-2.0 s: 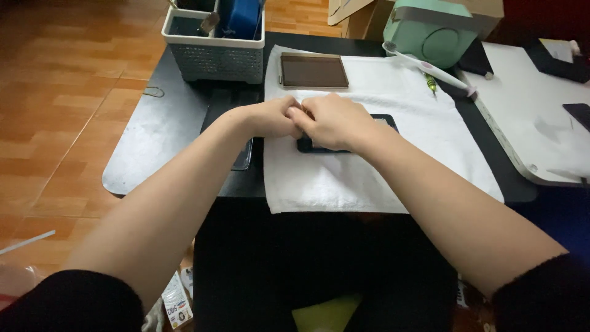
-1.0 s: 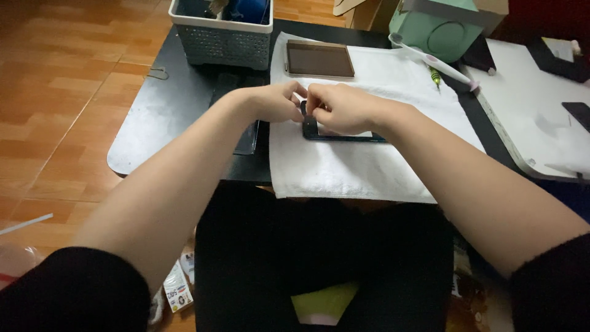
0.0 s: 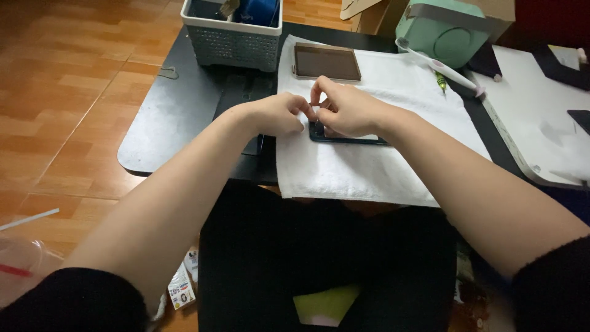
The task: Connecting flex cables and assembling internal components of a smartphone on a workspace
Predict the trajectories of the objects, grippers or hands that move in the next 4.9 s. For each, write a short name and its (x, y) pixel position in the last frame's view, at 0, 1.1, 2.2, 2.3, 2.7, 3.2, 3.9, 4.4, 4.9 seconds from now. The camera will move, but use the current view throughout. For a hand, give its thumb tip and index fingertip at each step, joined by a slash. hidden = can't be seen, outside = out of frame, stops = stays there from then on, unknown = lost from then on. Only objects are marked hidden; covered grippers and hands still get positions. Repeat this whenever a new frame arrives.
right hand: (320, 121)/(314, 110) (307, 117)/(321, 115) (319, 110)/(322, 114) (317, 111)/(323, 117) (317, 107)/(333, 117) (312, 112)/(322, 113) (317, 114)/(320, 111) (326, 117)/(312, 108) (319, 115)/(314, 106)

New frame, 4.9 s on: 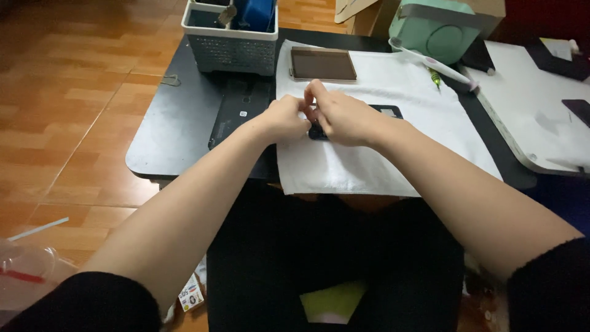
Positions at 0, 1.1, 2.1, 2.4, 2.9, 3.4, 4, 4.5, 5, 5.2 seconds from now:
small silver screwdriver: (313, 108) hidden hidden hidden hidden (365, 111) (367, 112) (331, 107) (320, 113) (320, 109)
left hand: (305, 124)/(312, 120) (314, 126)/(311, 122) (309, 125)/(310, 119) (311, 125)/(311, 121) (312, 124)/(311, 119) (303, 104)/(304, 103) (294, 65)/(302, 61) (293, 76)/(306, 75) (306, 107)/(318, 103) (308, 109)/(317, 103)
right hand: (317, 114)/(312, 105) (316, 114)/(312, 101) (318, 113)/(308, 90) (319, 115)/(307, 85) (373, 105)/(369, 86) (371, 109)/(364, 95) (361, 110)/(355, 116) (324, 99)/(323, 116) (312, 108)/(316, 125) (312, 110)/(328, 124)

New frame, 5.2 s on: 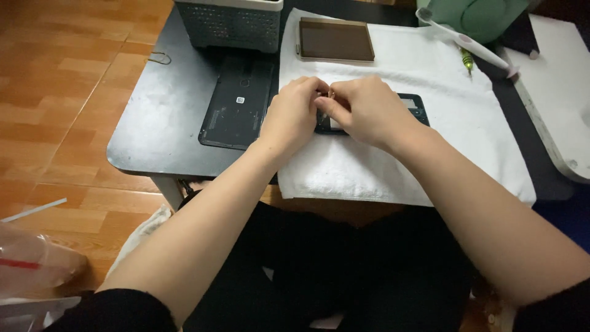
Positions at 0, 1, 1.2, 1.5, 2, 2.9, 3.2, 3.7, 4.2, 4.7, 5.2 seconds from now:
small silver screwdriver: (329, 98) (328, 109) (326, 109) (324, 108) (324, 111) (324, 106) (324, 108) (323, 110) (339, 109) stops
left hand: (316, 97)/(327, 90) (308, 103)/(321, 99) (310, 104)/(324, 98) (309, 100)/(321, 98) (308, 99)/(322, 92) (297, 128)/(320, 122) (298, 128)/(320, 125) (301, 130)/(320, 127) (311, 128)/(318, 129) (316, 121)/(318, 114) (307, 118)/(318, 122)
right hand: (320, 100)/(337, 116) (325, 113)/(322, 101) (316, 108)/(319, 99) (329, 109)/(318, 96) (326, 108)/(321, 97) (328, 106)/(314, 96) (326, 112)/(316, 101) (322, 104)/(318, 103) (341, 96)/(330, 91) (339, 103)/(337, 89) (331, 94)/(338, 106)

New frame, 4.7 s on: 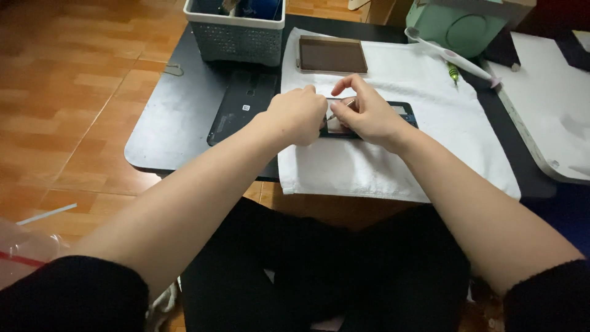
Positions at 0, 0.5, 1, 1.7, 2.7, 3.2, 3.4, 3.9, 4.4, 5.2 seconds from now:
small silver screwdriver: (335, 113) (333, 111) (332, 112) (331, 114) (324, 117) stops
left hand: (313, 125)/(315, 119) (305, 122)/(315, 126) (302, 123)/(317, 120) (300, 122)/(316, 123) (299, 120)/(316, 123) (299, 122)/(316, 123) (301, 122)/(316, 121) (297, 123)/(316, 124) stops
right hand: (334, 107)/(332, 95) (326, 99)/(333, 110) (319, 105)/(331, 119) (317, 103)/(330, 122) (322, 102)/(338, 125) (322, 102)/(335, 126) (319, 103)/(334, 125) (323, 102)/(335, 125) (317, 110)/(328, 120) (331, 120)/(329, 117)

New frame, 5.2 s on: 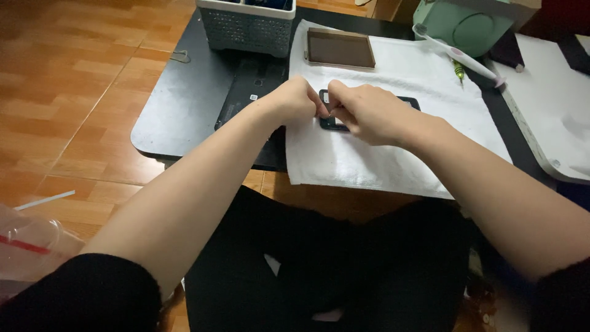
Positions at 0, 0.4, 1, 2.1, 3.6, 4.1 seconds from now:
small silver screwdriver: (332, 110) (329, 106) (327, 104) (376, 92) (379, 91) (375, 86)
left hand: (306, 115)/(325, 117) (310, 115)/(326, 116) (315, 113)/(326, 112) (310, 113)/(315, 118) (311, 58)/(307, 27) (320, 57)/(312, 51)
right hand: (342, 113)/(341, 110) (330, 107)/(326, 99) (331, 111)/(321, 97) (376, 85)/(366, 78) (372, 87)/(363, 85) (364, 89)/(362, 75)

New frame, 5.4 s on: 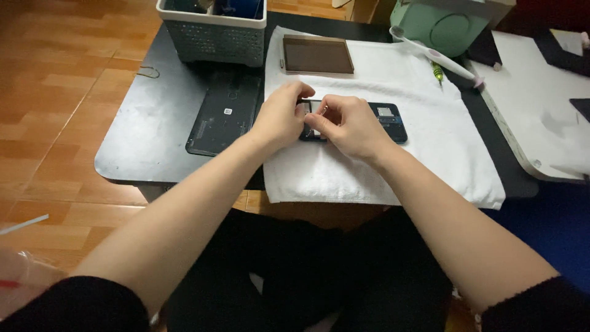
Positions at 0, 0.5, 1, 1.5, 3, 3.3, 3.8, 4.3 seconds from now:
small silver screwdriver: (316, 113) (310, 114) (309, 121) (314, 185) (323, 128) (316, 112) (320, 106) (318, 107)
left hand: (298, 107)/(309, 91) (298, 119)/(313, 103) (300, 119)/(310, 105) (305, 119)/(310, 106) (296, 115)/(309, 104) (295, 122)/(306, 112) (296, 125)/(306, 119) (298, 126)/(306, 119)
right hand: (306, 115)/(316, 125) (303, 120)/(318, 128) (308, 128)/(312, 127) (310, 135)/(305, 129) (307, 129)/(318, 137) (302, 107)/(319, 123) (308, 98)/(319, 122) (307, 101)/(321, 123)

